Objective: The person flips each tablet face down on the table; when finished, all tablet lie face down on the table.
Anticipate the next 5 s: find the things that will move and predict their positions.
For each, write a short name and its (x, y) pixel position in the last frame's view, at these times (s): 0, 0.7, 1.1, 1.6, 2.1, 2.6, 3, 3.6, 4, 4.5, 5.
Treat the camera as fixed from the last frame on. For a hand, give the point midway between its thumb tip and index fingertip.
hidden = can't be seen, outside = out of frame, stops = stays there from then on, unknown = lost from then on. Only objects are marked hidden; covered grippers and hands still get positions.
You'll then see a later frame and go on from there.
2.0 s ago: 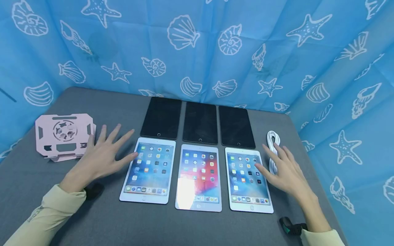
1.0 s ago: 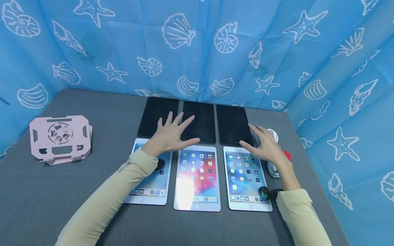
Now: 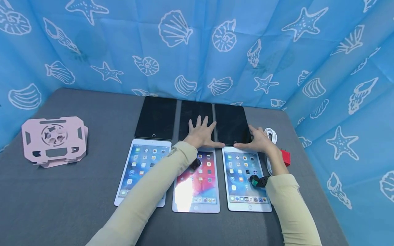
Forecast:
black tablet with gray back: (233, 124) (233, 124) (235, 121) (241, 116) (238, 114) (231, 113) (228, 113) (222, 114) (219, 114) (225, 119) (230, 121)
left hand: (224, 132) (226, 134) (228, 134) (236, 135) (237, 129) (240, 114) (236, 114) (228, 116) (219, 119) (221, 125) (225, 129)
right hand: (246, 134) (247, 136) (250, 131) (254, 123) (248, 121) (236, 125) (233, 133) (231, 134) (230, 135) (238, 136) (245, 137)

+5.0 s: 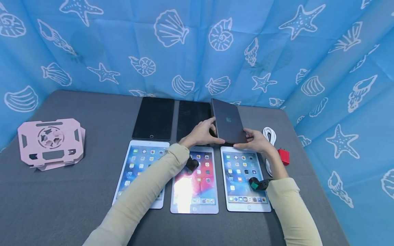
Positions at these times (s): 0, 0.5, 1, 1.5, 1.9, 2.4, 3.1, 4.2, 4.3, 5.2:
left hand: (223, 128) (225, 130) (224, 132) (224, 131) (213, 128) (187, 121) (183, 126) (186, 131) stops
right hand: (244, 137) (248, 136) (249, 135) (248, 135) (241, 133) (224, 127) (210, 132) (210, 133) (211, 133) (208, 130)

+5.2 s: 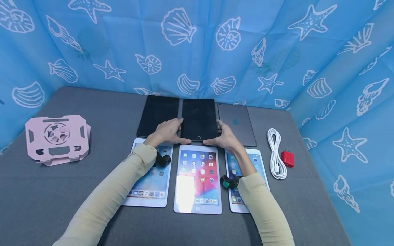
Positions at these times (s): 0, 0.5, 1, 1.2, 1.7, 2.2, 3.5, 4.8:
black tablet with gray back: (199, 120) (200, 119) (202, 118) (204, 117) (209, 115) (213, 115) (217, 112) (217, 112)
left hand: (190, 130) (191, 130) (192, 130) (195, 130) (202, 131) (207, 131) (219, 131) (225, 111)
right hand: (212, 130) (214, 129) (215, 126) (216, 125) (223, 122) (224, 121) (225, 119) (218, 136)

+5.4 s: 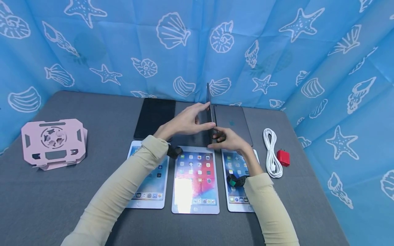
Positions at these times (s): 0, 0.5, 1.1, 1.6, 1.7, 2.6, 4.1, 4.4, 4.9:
black tablet with gray back: (211, 113) (205, 115) (200, 116) (199, 118) (198, 118) (195, 122) stops
left hand: (216, 113) (208, 114) (197, 117) (191, 120) (190, 121) (185, 129) stops
right hand: (215, 135) (213, 137) (211, 139) (213, 138) (213, 138) (213, 136) (213, 135) (212, 134) (201, 132)

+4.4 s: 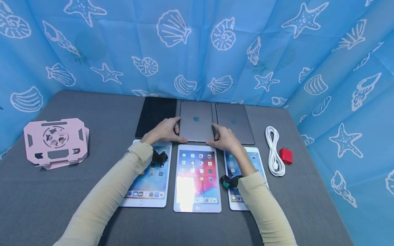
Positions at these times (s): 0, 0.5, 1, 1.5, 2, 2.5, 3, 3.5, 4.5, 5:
left hand: (187, 129) (186, 128) (165, 126) (147, 123) (147, 125) stops
right hand: (213, 133) (202, 131) (187, 129) (177, 126) (174, 129) stops

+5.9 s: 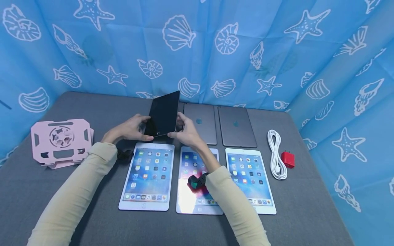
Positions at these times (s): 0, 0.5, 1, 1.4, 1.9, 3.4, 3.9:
black tablet with gray back: (163, 115) (168, 114) (173, 112) (176, 110) (177, 110) (178, 112) (172, 109)
left hand: (155, 127) (161, 127) (168, 128) (173, 128) (177, 128) (177, 112) (175, 110)
right hand: (176, 122) (178, 119) (180, 116) (181, 115) (180, 114) (175, 133) (174, 119)

